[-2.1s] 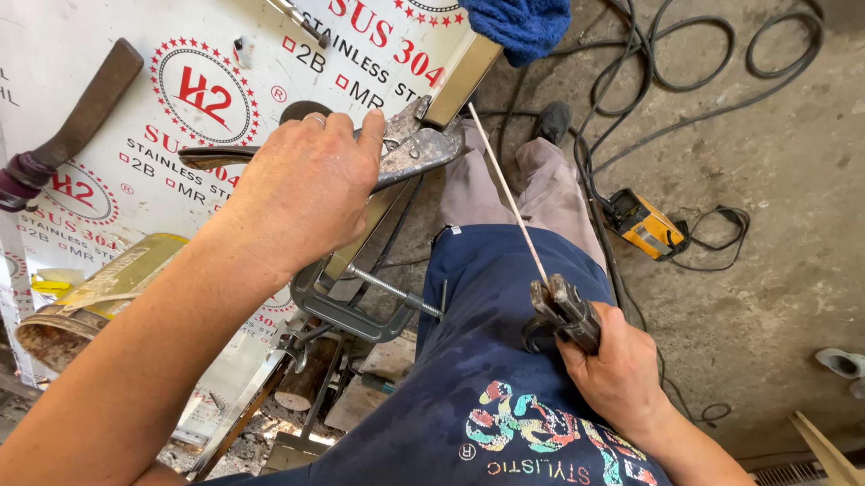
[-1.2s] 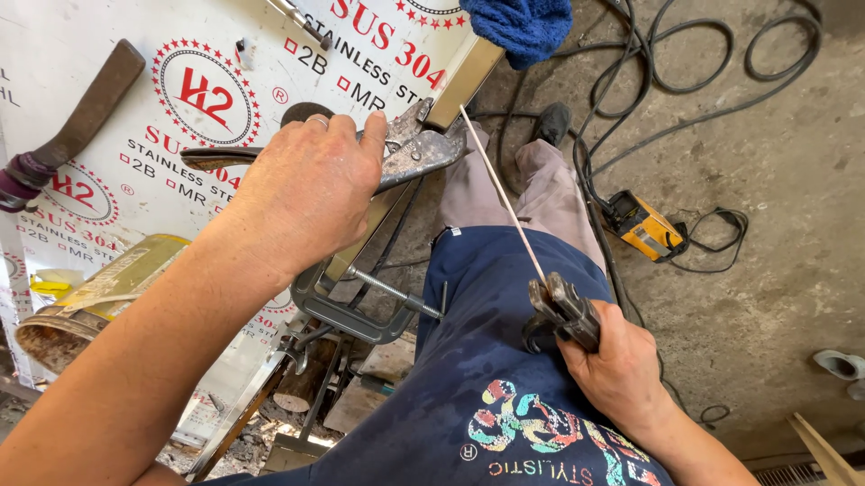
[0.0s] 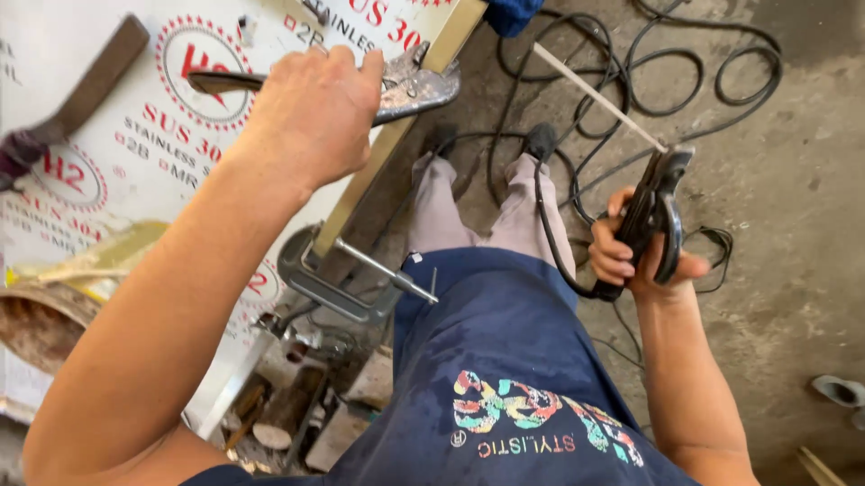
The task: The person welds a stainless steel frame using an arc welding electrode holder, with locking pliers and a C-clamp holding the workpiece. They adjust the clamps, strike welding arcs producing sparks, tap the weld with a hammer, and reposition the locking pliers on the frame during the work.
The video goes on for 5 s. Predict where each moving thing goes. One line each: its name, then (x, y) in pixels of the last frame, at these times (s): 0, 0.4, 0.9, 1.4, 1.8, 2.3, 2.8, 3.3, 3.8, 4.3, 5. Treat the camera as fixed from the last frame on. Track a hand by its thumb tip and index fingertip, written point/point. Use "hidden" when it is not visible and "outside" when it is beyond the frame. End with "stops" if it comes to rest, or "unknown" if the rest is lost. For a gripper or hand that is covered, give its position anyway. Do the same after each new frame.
silver locking pliers: (385, 94) (428, 63) (411, 45) (415, 40) (419, 40) (421, 43) stops
electrode holder with welding rod: (649, 216) (627, 224) (591, 192) (579, 192) (582, 201) (571, 209) (575, 205) (575, 206) (574, 207) (573, 207) (580, 208)
left hand: (351, 117)/(360, 72) (392, 84)/(389, 52) (378, 77)/(385, 22) (380, 72)/(392, 0) (383, 59)/(391, 10) (388, 67)/(391, 10) (386, 64)/(391, 21) (388, 62)/(392, 14) (391, 62)/(395, 9) (390, 67)/outside (392, 64)/(395, 19)
right hand: (708, 271)/(616, 215) (645, 260)/(604, 223) (557, 223)/(565, 211) (535, 227)/(566, 198) (527, 231)/(578, 193) (516, 237)/(579, 210) (517, 233)/(580, 205) stops

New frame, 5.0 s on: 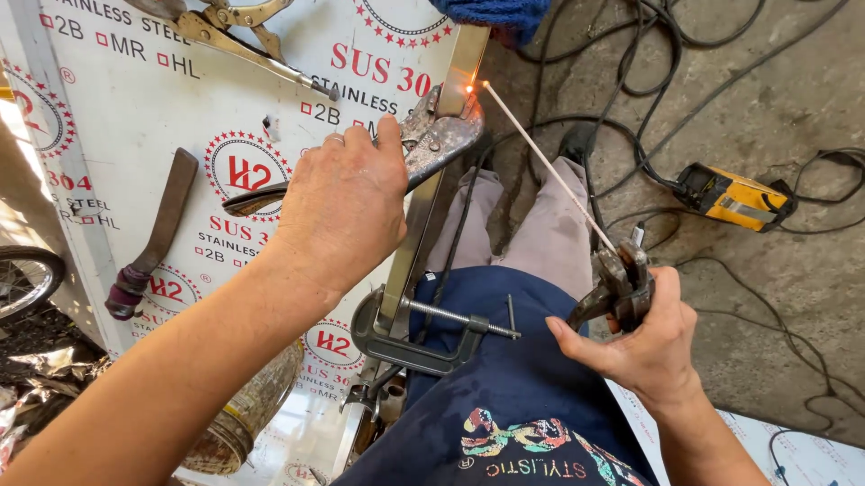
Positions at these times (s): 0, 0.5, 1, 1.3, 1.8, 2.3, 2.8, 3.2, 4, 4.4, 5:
silver locking pliers: (411, 157) (407, 159) (443, 45) (422, 95) (378, 169) (392, 188) stops
electrode holder with welding rod: (622, 286) (655, 283) (683, 288) (683, 282) (657, 295) (622, 302) (598, 306) (599, 303) (619, 305) (605, 298) (601, 293)
blue cloth: (495, 16) (495, 16) (503, 43) (496, 80) (469, 77) stops
left hand: (381, 188)/(375, 145) (381, 202)/(381, 152) (410, 75)/(416, 53) (385, 126)/(387, 78) (363, 206)/(357, 145) (367, 226)/(376, 150) (372, 228)/(375, 148) stops
right hand: (555, 320)/(626, 278) (577, 317)/(653, 293) (594, 324)/(664, 277) (596, 318)/(667, 269) (581, 335)/(649, 282) (557, 343)/(622, 300) (541, 340)/(607, 298) (540, 336)/(607, 298) (552, 338)/(625, 297) (546, 333)/(614, 289) (544, 331)/(611, 293)

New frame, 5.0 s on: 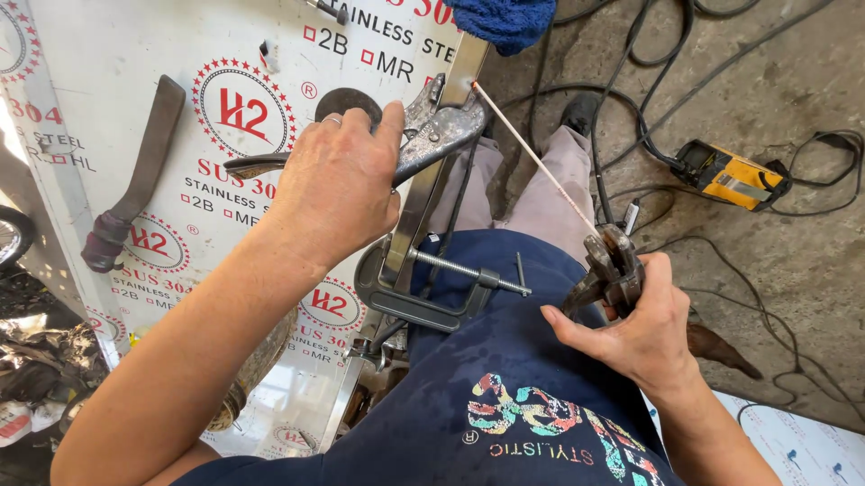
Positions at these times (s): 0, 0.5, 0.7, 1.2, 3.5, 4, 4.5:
silver locking pliers: (409, 149) (411, 151) (408, 151) (405, 149) (355, 123) hidden hidden
electrode holder with welding rod: (612, 273) (613, 274) (623, 277) (639, 267) (647, 315) stops
left hand: (383, 187)/(388, 111) (384, 188)/(387, 124) (380, 189)/(386, 118) (379, 186)/(384, 121) (347, 149)/(337, 126) unknown
right hand: (551, 310)/(622, 273) (548, 310)/(616, 264) (554, 311)/(631, 266) (566, 305)/(640, 266) (569, 344)/(631, 310) stops

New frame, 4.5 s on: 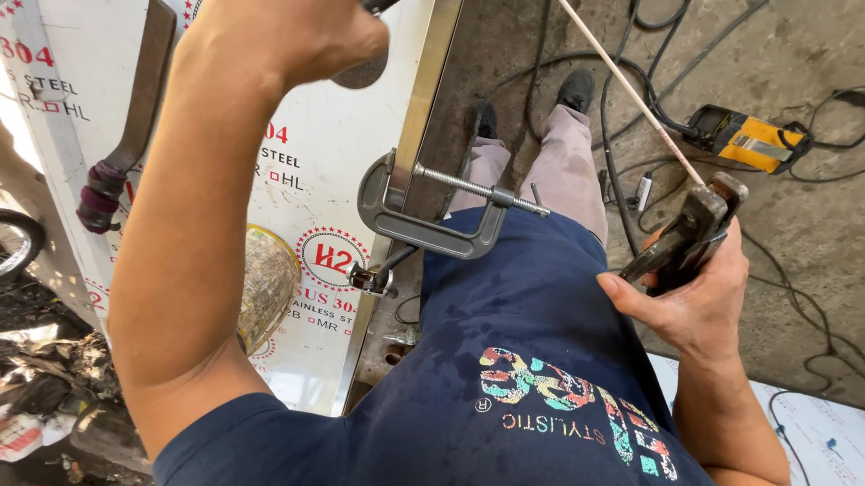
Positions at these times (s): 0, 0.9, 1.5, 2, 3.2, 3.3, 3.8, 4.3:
silver locking pliers: hidden (375, 124) (374, 128) (379, 128) (382, 129) (381, 128) (375, 132) (374, 151)
electrode holder with welding rod: (692, 236) (605, 232) (587, 241) (585, 237) (591, 239) (593, 238) (623, 236) (687, 255)
right hand: (602, 276)/(671, 233) (541, 276)/(612, 229) (526, 275)/(596, 230) (525, 271)/(596, 227) (531, 272)/(602, 225) (532, 271)/(604, 224) (554, 274)/(626, 228) (612, 299)/(682, 254)

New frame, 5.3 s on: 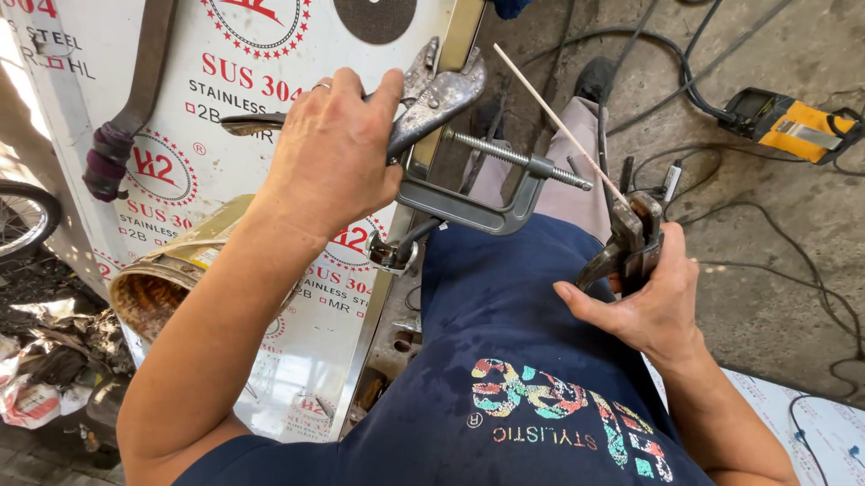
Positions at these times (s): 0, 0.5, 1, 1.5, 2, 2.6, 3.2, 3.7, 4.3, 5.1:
electrode holder with welding rod: (632, 243) (614, 243) (613, 245) (591, 252) (588, 248) (588, 248) (591, 249) (593, 249) (594, 251) (600, 253)
right hand: (561, 286)/(635, 243) (553, 283)/(621, 237) (552, 282)/(620, 237) (534, 281)/(605, 241) (532, 278)/(603, 239) (531, 276)/(602, 238) (534, 281)/(607, 242) stops

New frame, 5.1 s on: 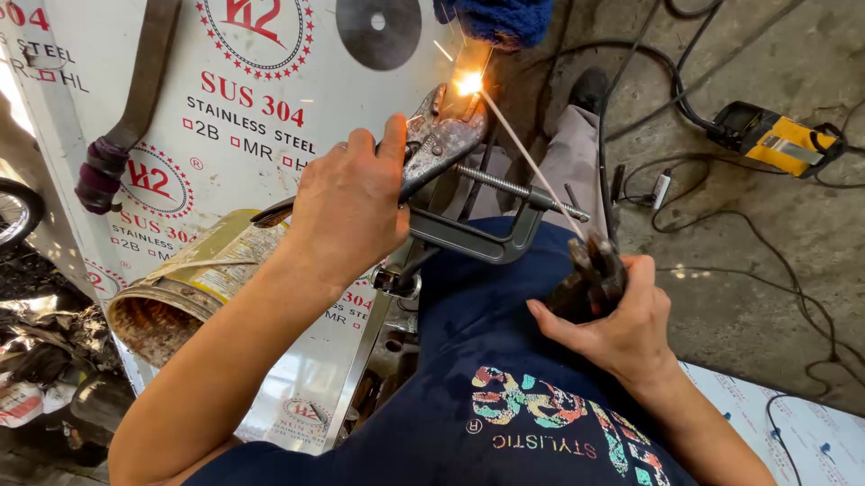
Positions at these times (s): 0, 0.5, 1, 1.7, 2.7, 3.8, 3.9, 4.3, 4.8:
silver locking pliers: (411, 163) (408, 160) (400, 137) (385, 164) (327, 427) (395, 356) (395, 349) (401, 357) (416, 357)
electrode holder with welding rod: (593, 278) (614, 272) (643, 267) (667, 275) (338, 350) (403, 311) (404, 301) (424, 312) (439, 313)
blue cloth: (496, 20) (496, 20) (496, 20) (436, 96) (362, 147) stops
hammer with yellowish handle: hidden hidden hidden hidden hidden hidden hidden (556, 49) (519, 24)
left hand: (398, 198)/(391, 114) (395, 195)/(390, 114) (389, 185)/(387, 99) (356, 194)/(360, 135) (383, 392)/(339, 371) (417, 351)/(389, 331) (417, 346)/(391, 328) (431, 354)/(399, 337) (448, 361)/(416, 338)
right hand: (533, 302)/(599, 263) (549, 298)/(623, 262) (569, 298)/(644, 272) (581, 305)/(658, 284) (364, 408)/(356, 349) unknown

